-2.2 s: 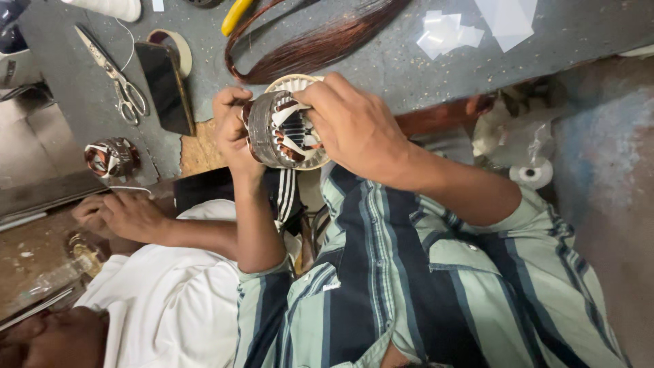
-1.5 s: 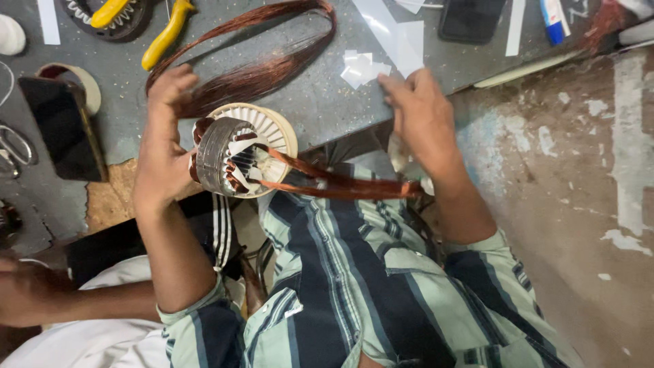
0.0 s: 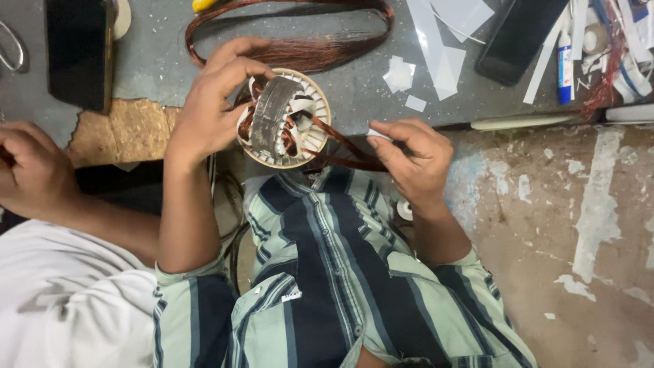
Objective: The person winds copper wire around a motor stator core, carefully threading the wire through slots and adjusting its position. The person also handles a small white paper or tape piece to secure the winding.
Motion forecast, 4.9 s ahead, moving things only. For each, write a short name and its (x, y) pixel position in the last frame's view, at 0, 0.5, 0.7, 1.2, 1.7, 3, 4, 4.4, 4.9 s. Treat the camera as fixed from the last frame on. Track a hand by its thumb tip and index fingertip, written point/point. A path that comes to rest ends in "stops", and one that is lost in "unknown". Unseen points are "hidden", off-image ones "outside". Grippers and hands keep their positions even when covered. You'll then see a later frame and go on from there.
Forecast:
motor stator core: (272, 116) (281, 115) (283, 114) (285, 114) (295, 105) (312, 97) (314, 85) (298, 99) (289, 111)
copper wire coil: (349, 153) (349, 153) (349, 153) (349, 153) hidden (438, 110) (455, 92) (394, 101) (407, 136)
small white paper piece: (377, 134) (312, 127) (313, 119) (306, 110) hidden hidden hidden hidden hidden
left hand: (272, 108)/(267, 76) (268, 106)/(265, 76) (270, 106)/(266, 75) (275, 104)/(270, 74) (265, 97)/(276, 64) (248, 133)/(267, 122) (277, 90)/(291, 22) (308, 153)/(240, 64) (284, 157)/(231, 52)
right hand: (373, 139)/(378, 124) (321, 135)/(327, 130) (316, 127)/(314, 122) (310, 128)/(312, 122) (316, 128)/(313, 116) (330, 118)/(321, 97) (333, 110)/(334, 85) (369, 113)/(367, 77) (477, 143)/(469, 130)

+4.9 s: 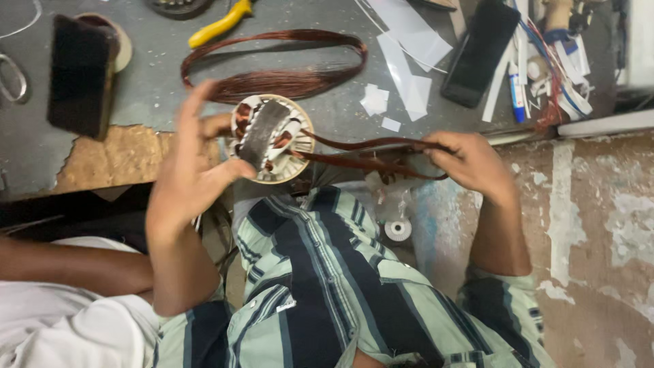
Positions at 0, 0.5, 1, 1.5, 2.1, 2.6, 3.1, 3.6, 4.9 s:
motor stator core: (264, 134) (248, 126) (248, 126) (248, 126) (248, 126) (255, 123) (256, 126) (255, 128) (252, 138)
copper wire coil: (373, 156) (388, 158) (381, 162) (358, 173) (326, 120) (334, 152) (337, 136) (326, 160) (333, 159)
left hand: (261, 170)/(212, 81) (352, 151)/(369, 116) (379, 143)/(386, 126) (330, 209)/(335, 206) (268, 173)/(265, 151) (252, 150)/(195, 93) (221, 114)/(223, 104) (245, 136)/(254, 125) (250, 145)/(256, 131)
right hand: (432, 155)/(424, 145) (477, 161)/(447, 152) (476, 191)/(425, 148) (420, 139)/(382, 148) (298, 197)/(296, 175) (297, 182)/(295, 169) (301, 158)/(296, 149) (294, 157)/(296, 149) (293, 163)/(298, 156)

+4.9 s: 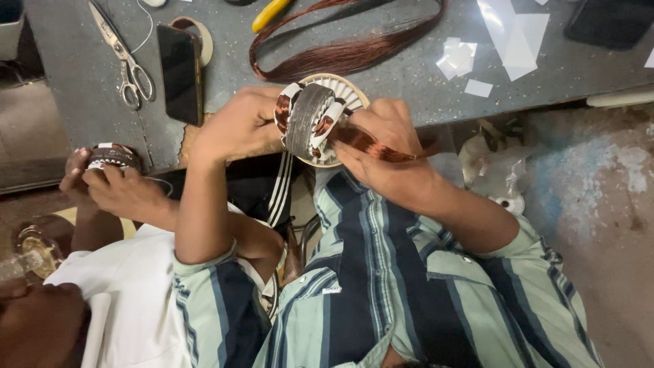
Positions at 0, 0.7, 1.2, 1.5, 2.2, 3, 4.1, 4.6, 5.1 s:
motor stator core: (309, 121) (308, 123) (309, 126) (308, 123) (289, 125) (312, 121) (315, 120) (317, 126) (316, 126)
copper wire coil: (378, 149) (380, 163) (380, 164) (379, 159) (369, 152) (369, 152) (372, 151) (378, 162) (376, 159)
small white paper piece: (477, 88) (477, 88) (477, 88) (477, 88) (477, 88) (387, 186) hidden (350, 132) (351, 130)
left hand: (297, 134)/(304, 117) (289, 132)/(294, 120) (287, 131)/(287, 121) (277, 132)/(290, 119) (253, 134)/(265, 126) (366, 191)/(367, 176) (273, 120)/(273, 107) (282, 133)/(294, 121) (279, 132)/(293, 119)
right hand: (337, 152)/(339, 146) (341, 151)/(343, 141) (339, 151)/(350, 139) (346, 149)/(343, 134) (366, 212)/(373, 205) (384, 193)/(388, 177) (353, 152)/(345, 148) (348, 159)/(348, 143) (341, 153)/(346, 144)

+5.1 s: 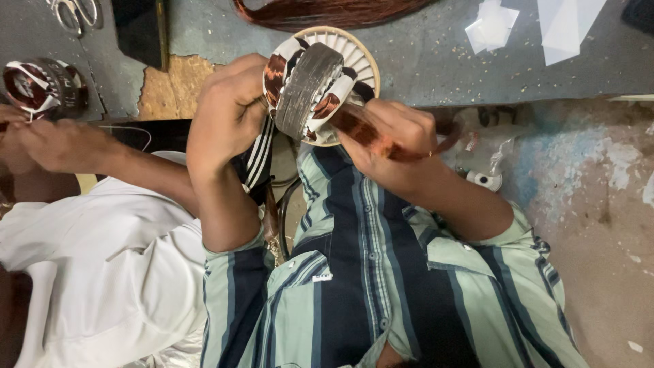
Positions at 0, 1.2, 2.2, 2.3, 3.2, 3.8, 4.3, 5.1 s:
motor stator core: (309, 91) (312, 83) (300, 92) (302, 89) (306, 98) (305, 100) (314, 93) (327, 100)
copper wire coil: (386, 145) (331, 122) (360, 129) (363, 127) (434, 180) (371, 179) (379, 182) (392, 176)
left hand: (265, 97)/(285, 82) (283, 95)/(294, 79) (275, 86)/(282, 69) (277, 82)/(287, 63) (284, 92)/(294, 75) (286, 85)/(290, 64) (284, 77)/(284, 59) (283, 82)/(280, 65)
right hand: (343, 131)/(351, 121) (336, 120)/(338, 100) (381, 109)/(372, 96) (383, 106)/(376, 98) (341, 117)/(332, 109) (347, 106)/(348, 94) (347, 102)/(347, 86) (351, 102)/(357, 87)

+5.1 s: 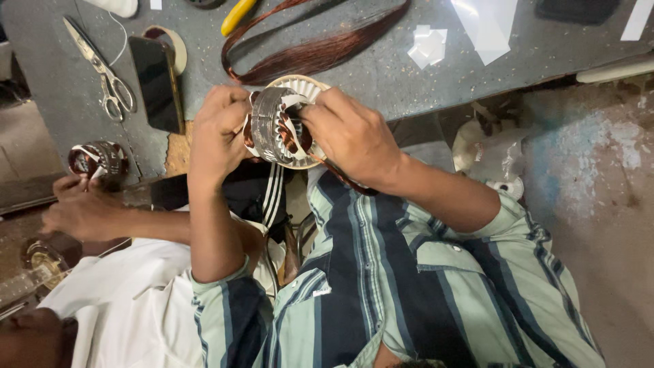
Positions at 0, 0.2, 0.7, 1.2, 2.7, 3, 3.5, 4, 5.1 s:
motor stator core: (274, 126) (274, 123) (277, 126) (275, 127) (232, 135) (232, 135) (232, 135) (232, 135) (242, 137)
copper wire coil: (345, 179) (342, 176) (338, 174) (346, 172) (343, 166) stops
small white paper piece: hidden hidden hidden hidden (401, 81) (386, 126) (364, 192) (304, 111) hidden
left hand: (260, 121)/(254, 108) (259, 119)/(257, 108) (263, 125)/(256, 118) (267, 130)/(258, 121) (235, 198)/(234, 192) (362, 197)/(357, 173) (356, 202)/(356, 185) (222, 137)/(217, 130) (240, 128)/(241, 124)
right hand: (307, 125)/(307, 112) (307, 126)/(306, 115) (310, 127)/(311, 119) (313, 128)/(306, 118) (401, 120)/(413, 78) (394, 175)/(387, 163) (369, 197)/(370, 181) (316, 121)/(314, 116) (310, 136)/(300, 122)

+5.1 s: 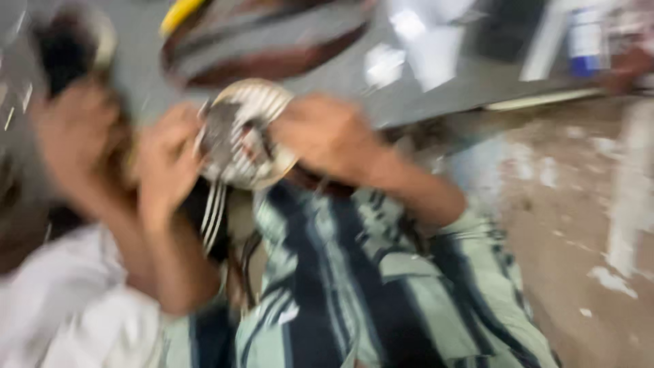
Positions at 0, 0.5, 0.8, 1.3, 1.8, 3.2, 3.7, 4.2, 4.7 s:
motor stator core: (231, 141) (257, 138) (254, 136) (237, 152) (241, 158) (242, 160) (239, 165) (236, 170) (232, 168)
copper wire coil: (317, 184) (317, 184) (317, 184) (317, 184) (338, 172) (327, 182) (329, 185) (326, 189) (326, 180)
left hand: (205, 136)/(206, 131) (225, 113)/(223, 105) (224, 116)/(227, 98) (216, 154)/(244, 127) (237, 143)/(246, 126) (266, 148)/(260, 135) (266, 151)/(260, 137) (259, 147)/(252, 149) (255, 149)/(246, 134)
right hand: (289, 145)/(280, 130) (297, 128)/(281, 114) (312, 125)/(287, 111) (310, 139)/(297, 133) (308, 137)/(302, 129) (288, 158)/(295, 129) (288, 163)/(291, 139) (284, 166)/(289, 139) (288, 158)/(289, 127)

